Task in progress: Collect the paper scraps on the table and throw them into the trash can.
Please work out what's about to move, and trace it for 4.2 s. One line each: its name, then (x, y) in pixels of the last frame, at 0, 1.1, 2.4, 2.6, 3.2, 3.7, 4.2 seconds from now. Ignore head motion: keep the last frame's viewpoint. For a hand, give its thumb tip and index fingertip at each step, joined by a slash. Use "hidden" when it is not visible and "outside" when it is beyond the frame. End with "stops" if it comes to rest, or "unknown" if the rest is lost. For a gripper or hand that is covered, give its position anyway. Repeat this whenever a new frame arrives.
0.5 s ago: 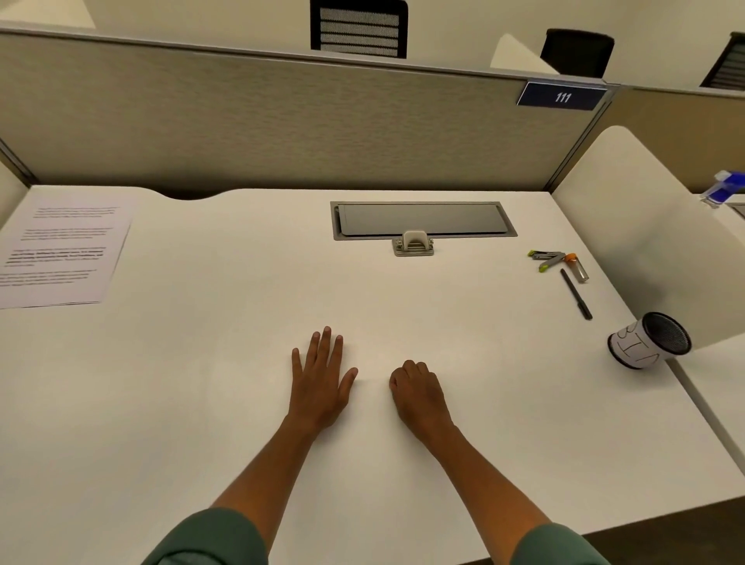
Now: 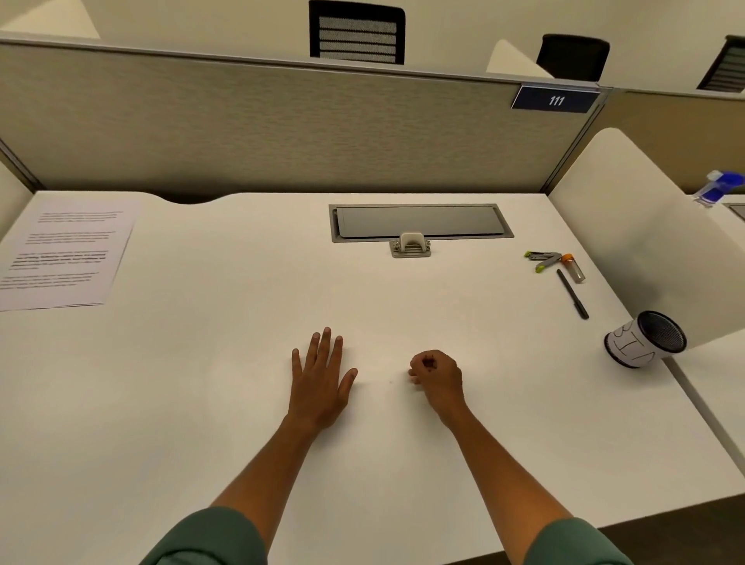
tiny paper scraps: (392, 381) hidden (451, 359) (469, 351) (621, 334) (685, 327) (676, 321)
left hand: (351, 369)/(336, 336) (353, 365)/(338, 332) (365, 357)/(352, 326) (394, 348)/(382, 315) (540, 328)/(523, 293) (592, 327)/(581, 294) (596, 324)/(584, 291)
right hand: (419, 364)/(414, 366) (399, 376)/(398, 374) (446, 355)/(446, 359) (465, 343)/(466, 348) (619, 323)/(624, 328) (686, 323)/(684, 322) (681, 324)/(672, 321)

